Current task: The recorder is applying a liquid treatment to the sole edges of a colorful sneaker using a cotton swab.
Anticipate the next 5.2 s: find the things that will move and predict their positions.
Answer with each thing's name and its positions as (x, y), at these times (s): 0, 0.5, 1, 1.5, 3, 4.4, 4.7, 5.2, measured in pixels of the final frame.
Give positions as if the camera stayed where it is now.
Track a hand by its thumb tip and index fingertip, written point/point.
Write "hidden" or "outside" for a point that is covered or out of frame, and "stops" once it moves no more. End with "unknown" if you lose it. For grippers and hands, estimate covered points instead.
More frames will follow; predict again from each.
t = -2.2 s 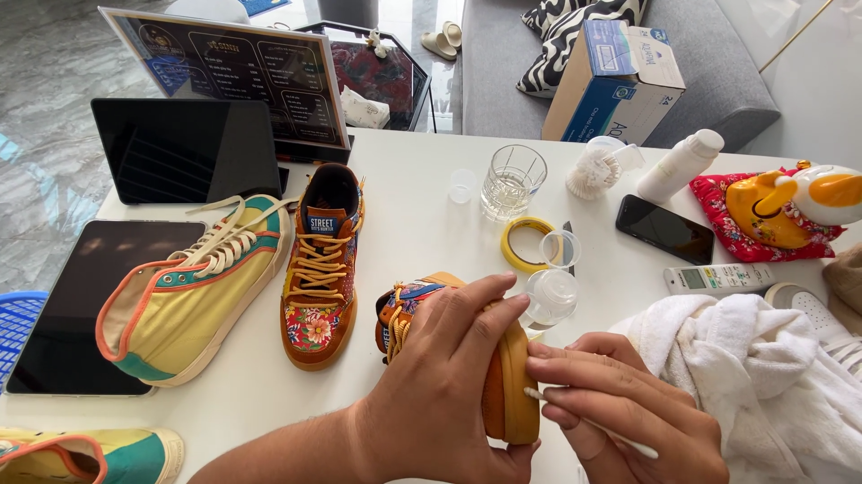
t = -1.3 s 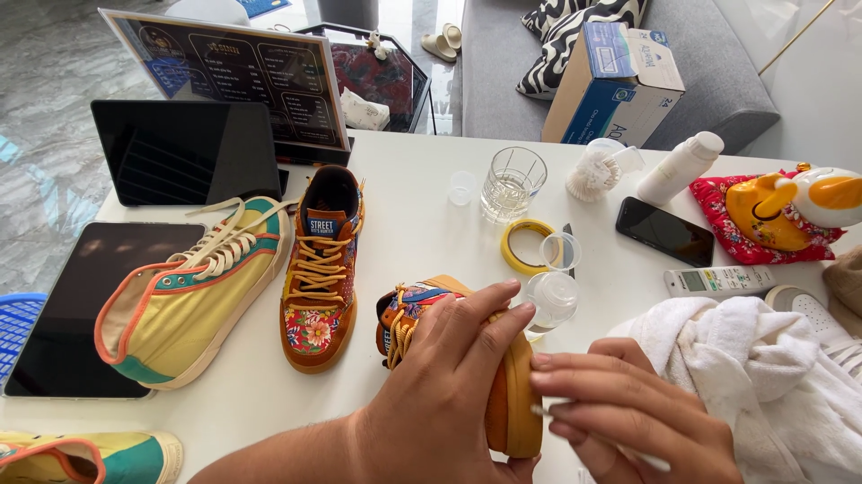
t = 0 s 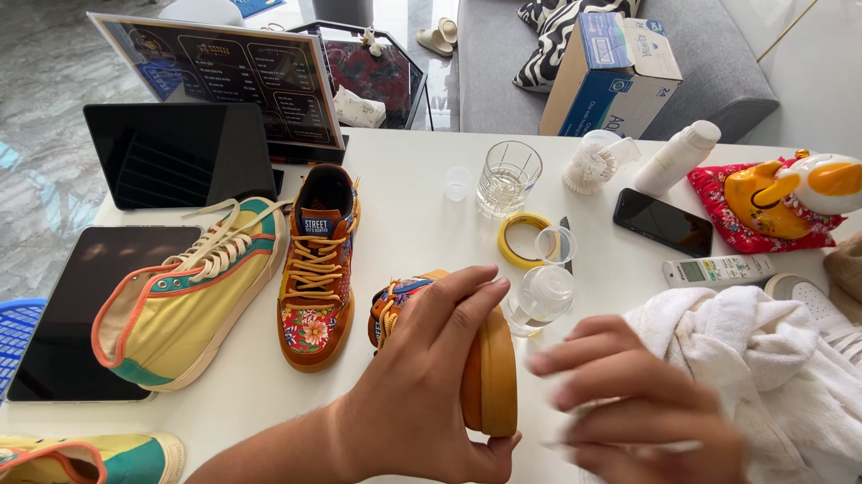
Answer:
orange floral sneaker: (451, 347) (459, 343) (471, 336) (469, 332) (468, 323) (473, 326) (465, 335) (471, 344)
cotton swab: (622, 445) (604, 354) (593, 296) (585, 257) (583, 259) (579, 246) (623, 263) (607, 394)
left hand: (506, 434)/(495, 283) (520, 439)/(513, 280) (513, 421)/(500, 260) (511, 416)/(493, 253) (522, 418)/(492, 251) (520, 419)/(497, 253) (520, 414)/(496, 260) (533, 428)/(521, 319)

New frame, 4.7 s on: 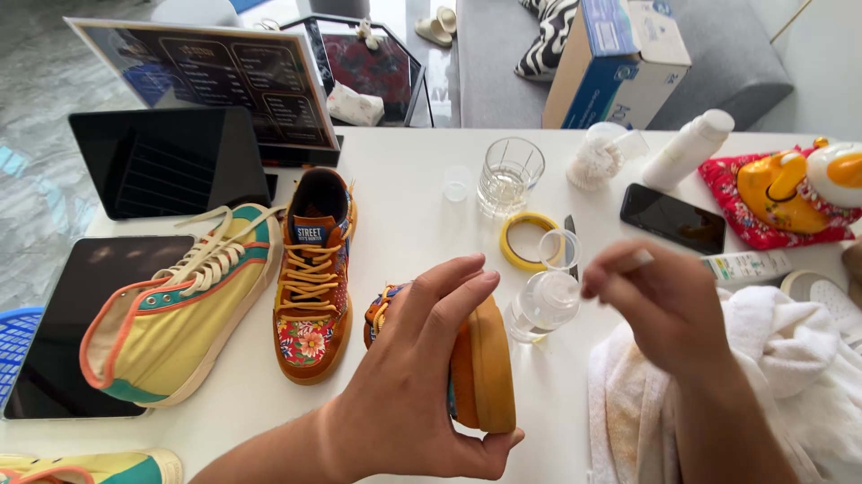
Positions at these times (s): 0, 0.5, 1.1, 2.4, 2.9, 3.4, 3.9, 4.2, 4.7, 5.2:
cotton swab: (620, 269) (600, 412) (588, 429) (589, 428) (592, 384) (580, 406) (560, 427) (557, 428) (551, 441) (600, 456)
left hand: (510, 432)/(482, 272) (523, 447)/(509, 334) (517, 439)/(508, 315) (513, 436)/(509, 313) (515, 439)/(510, 318) (520, 441)/(512, 319) (519, 437)/(508, 312) (520, 438)/(508, 311) (520, 434)/(509, 313) (529, 443)/(521, 319)
right hand: (596, 277)/(594, 276) (570, 410)/(575, 396) (562, 423)/(564, 408) (568, 425)/(569, 414) (568, 377)/(571, 369) (554, 413)/(563, 390) (548, 430)/(552, 412) (538, 430)/(552, 417) (542, 434)/(557, 430) (551, 431)/(564, 418)

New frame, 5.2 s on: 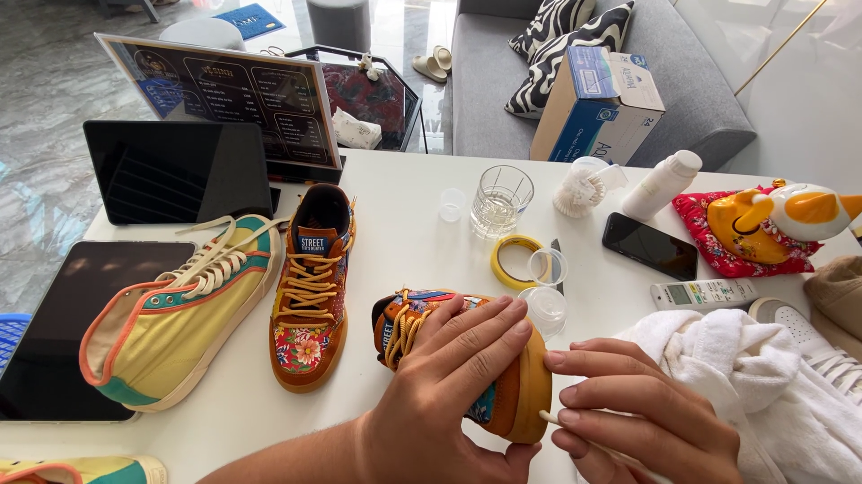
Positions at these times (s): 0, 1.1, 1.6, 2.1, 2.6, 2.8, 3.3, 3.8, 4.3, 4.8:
cotton swab: (599, 448) (552, 430) (549, 430) (555, 415) (547, 428) (543, 448) (552, 424) (549, 437) stops
left hand: (532, 441)/(527, 322) (536, 432)/(531, 326) (537, 438)/(533, 330) (536, 436)/(535, 327) (562, 447)/(533, 332) (554, 454)/(536, 324) (554, 446)/(537, 331) (550, 448)/(541, 327) stops
right hand: (554, 426)/(566, 413) (551, 432)/(562, 426) (549, 434)/(556, 431) (555, 422)/(563, 416) (545, 426)/(557, 421) (549, 458)/(558, 443) (559, 430)/(565, 422) (556, 437)/(563, 437) (551, 440)/(556, 436) (553, 432)/(567, 424)

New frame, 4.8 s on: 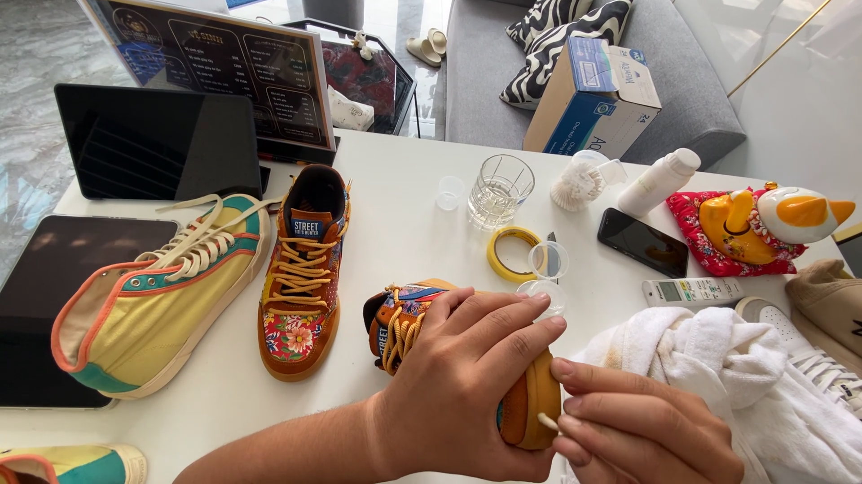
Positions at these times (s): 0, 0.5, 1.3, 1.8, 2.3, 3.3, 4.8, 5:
orange floral sneaker: (469, 359) (469, 358) (470, 357) (470, 358) (469, 358) (467, 358) (470, 359) (478, 378)
cotton swab: (555, 428) (549, 429) (545, 446) (541, 442) (545, 434) (542, 444) (534, 437) (597, 412)
left hand: (553, 441)/(553, 320) (553, 448)/(553, 320) (551, 444)/(555, 319) (561, 451)/(551, 311) (551, 447)/(551, 315) (550, 451)/(551, 314) (545, 441)/(549, 310) (543, 437)/(547, 300)
right hand: (558, 422)/(573, 414) (548, 428)/(564, 421) (543, 451)/(557, 436) (540, 445)/(557, 438) (545, 434)/(558, 429) (544, 440)/(561, 433) (543, 437)/(553, 435) (592, 414)/(595, 394)

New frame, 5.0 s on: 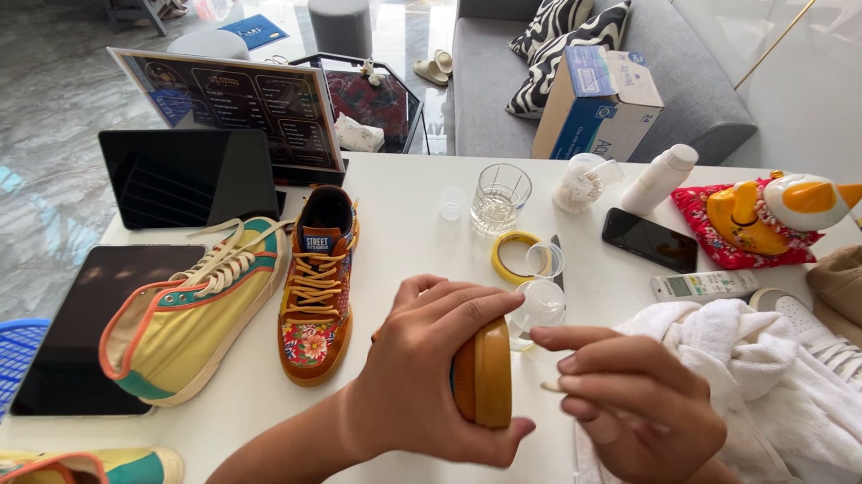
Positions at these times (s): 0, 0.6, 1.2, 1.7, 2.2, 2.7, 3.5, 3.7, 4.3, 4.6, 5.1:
orange floral sneaker: (458, 366) (467, 398) (480, 396) (485, 401) (488, 403) (485, 401) (487, 411) (492, 410) (498, 416) stops
cotton swab: (572, 394) (560, 363) (532, 403) (543, 408) (548, 392) (538, 403) (552, 431) (551, 398) (539, 434) (534, 444) (531, 456)
left hand: (522, 419)/(517, 290) (533, 418)/(504, 328) (529, 436)/(503, 333) (531, 450)/(505, 336) (533, 449)/(503, 333) (529, 445)/(502, 333) (541, 463)/(503, 343) (541, 464)/(509, 341) (551, 479)/(512, 343) stops
right hand: (567, 396)/(571, 377) (541, 369)/(527, 358) (532, 405)/(538, 396) (539, 411)/(541, 398) (544, 392)/(542, 384) (538, 398)/(541, 391) (533, 428)/(544, 415) (542, 398)/(544, 390) (538, 431)/(549, 416) (532, 455)/(544, 431) outside/(545, 448)

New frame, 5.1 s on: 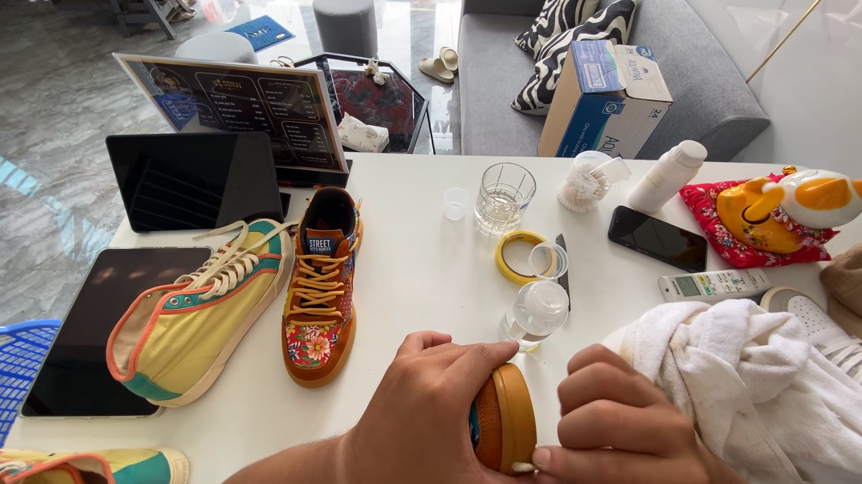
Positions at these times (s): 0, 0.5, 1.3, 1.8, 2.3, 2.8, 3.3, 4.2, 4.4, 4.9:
cotton swab: (528, 467) (528, 465) (559, 413) (588, 407) (581, 422) (570, 418) (580, 417) (588, 409) (582, 402) (582, 388)
left hand: outside/(512, 351) (546, 479)/(510, 348) (545, 483)/(498, 332) (514, 466)/(487, 338) (536, 460)/(501, 387) (545, 456)/(499, 393) (531, 446)/(501, 384) (536, 435)/(504, 382) (530, 427)/(496, 381) (492, 417)/(473, 353)
right hand: outside/(542, 459) outside/(534, 461) (547, 418)/(546, 400) (560, 401)/(550, 394) (545, 418)/(551, 409) (553, 410)/(555, 407) (551, 411)/(557, 405) (556, 399)/(560, 401) (553, 391)/(558, 394) (556, 381)/(549, 374)

